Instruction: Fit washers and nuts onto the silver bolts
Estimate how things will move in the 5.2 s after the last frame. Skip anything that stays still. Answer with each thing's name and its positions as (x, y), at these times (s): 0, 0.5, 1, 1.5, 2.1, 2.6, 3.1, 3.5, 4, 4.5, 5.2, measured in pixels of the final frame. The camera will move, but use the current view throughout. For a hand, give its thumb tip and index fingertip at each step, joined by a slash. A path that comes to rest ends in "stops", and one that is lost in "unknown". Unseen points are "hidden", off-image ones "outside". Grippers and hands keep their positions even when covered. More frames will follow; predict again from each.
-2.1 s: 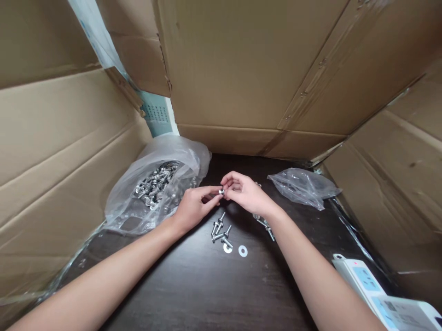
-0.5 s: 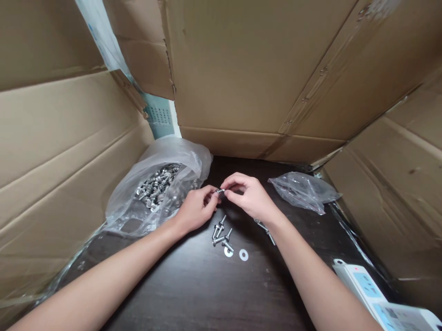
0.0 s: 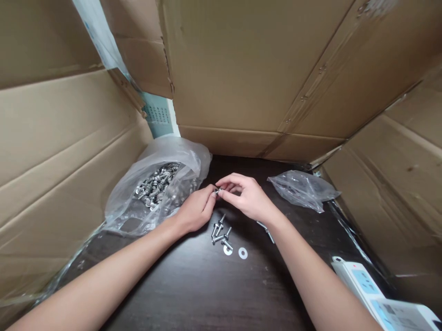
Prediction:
right hand: (220, 192)/(215, 190) (217, 183)/(227, 200) (225, 193)/(234, 210) (227, 195)/(220, 193) (228, 179)/(226, 197) (231, 192)/(221, 198) (232, 193)/(224, 198) (233, 188)/(221, 190) (234, 192)/(222, 191) (233, 193)/(221, 194) (226, 193)/(220, 189)

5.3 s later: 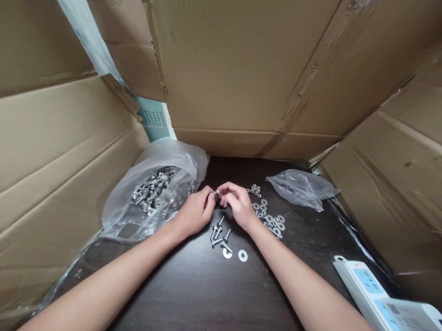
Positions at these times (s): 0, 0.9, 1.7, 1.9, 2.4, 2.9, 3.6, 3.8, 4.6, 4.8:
right hand: (221, 197)/(217, 195) (255, 169)/(241, 174) (239, 216)/(248, 212) (239, 213)/(247, 209) (244, 199)/(252, 201) (220, 193)/(217, 190) (218, 194)/(216, 194) (217, 191)/(218, 197) (225, 185)/(222, 200) (225, 189)/(221, 197)

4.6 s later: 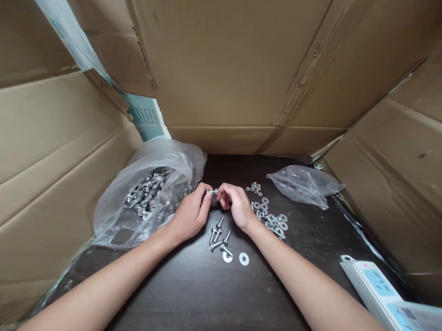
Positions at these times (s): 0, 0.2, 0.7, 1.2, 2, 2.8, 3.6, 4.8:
left hand: (211, 193)/(213, 198) (212, 195)/(214, 198) (214, 196)/(215, 199) (214, 196)/(215, 200) (214, 197)/(215, 201) (216, 200)/(215, 191) stops
right hand: (222, 185)/(220, 201) (222, 189)/(219, 197) (218, 191)/(220, 201) (221, 184)/(220, 202) (221, 195)/(219, 197) (218, 190)/(219, 199) (218, 191)/(218, 199) (217, 194)/(219, 200)

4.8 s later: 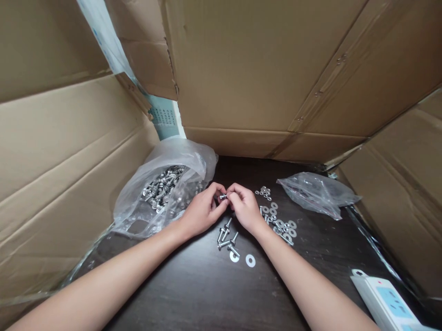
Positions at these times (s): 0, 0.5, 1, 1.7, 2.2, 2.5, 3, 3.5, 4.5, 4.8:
right hand: (228, 194)/(229, 200) (229, 192)/(229, 198) (233, 180)/(234, 203) (231, 187)/(228, 197) (232, 187)/(227, 195) (229, 190)/(230, 198) (229, 193)/(228, 201) (229, 192)/(229, 201) (232, 184)/(229, 197) (231, 185)/(230, 204)

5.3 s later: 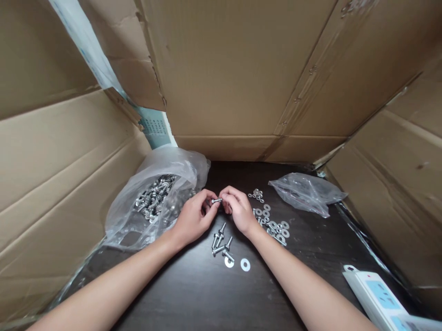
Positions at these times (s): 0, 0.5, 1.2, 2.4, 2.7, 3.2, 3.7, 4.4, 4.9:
silver bolt: (216, 200) (217, 201) (218, 202) (217, 201) (216, 201) (211, 202) (205, 204) (201, 201) (210, 201)
left hand: (218, 204)/(218, 203) (220, 205)/(218, 203) (220, 205)/(219, 205) (218, 204)/(220, 200) (218, 204)/(218, 201) (212, 199)/(211, 210) (216, 205)/(212, 207) (212, 203)/(204, 206) (211, 201)/(212, 208)
right hand: (223, 195)/(222, 202) (232, 196)/(226, 203) (227, 198)/(221, 199) (223, 199)/(223, 206) (222, 199)/(223, 206) (226, 201)/(224, 213) (224, 203)/(224, 216) (214, 201)/(220, 200) (222, 198)/(219, 200)

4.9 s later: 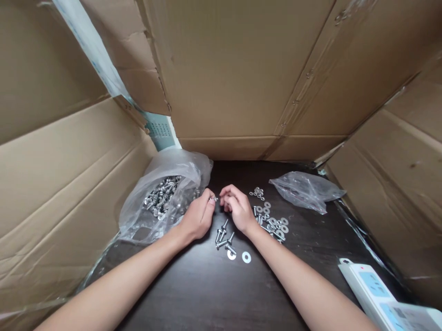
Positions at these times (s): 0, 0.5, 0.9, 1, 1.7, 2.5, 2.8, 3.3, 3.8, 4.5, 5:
left hand: (214, 199)/(215, 205) (217, 202)/(219, 198) (217, 199)/(219, 195) (217, 200)/(219, 195) (220, 202)/(222, 195) (220, 201)/(220, 195) (220, 201)/(221, 196) stops

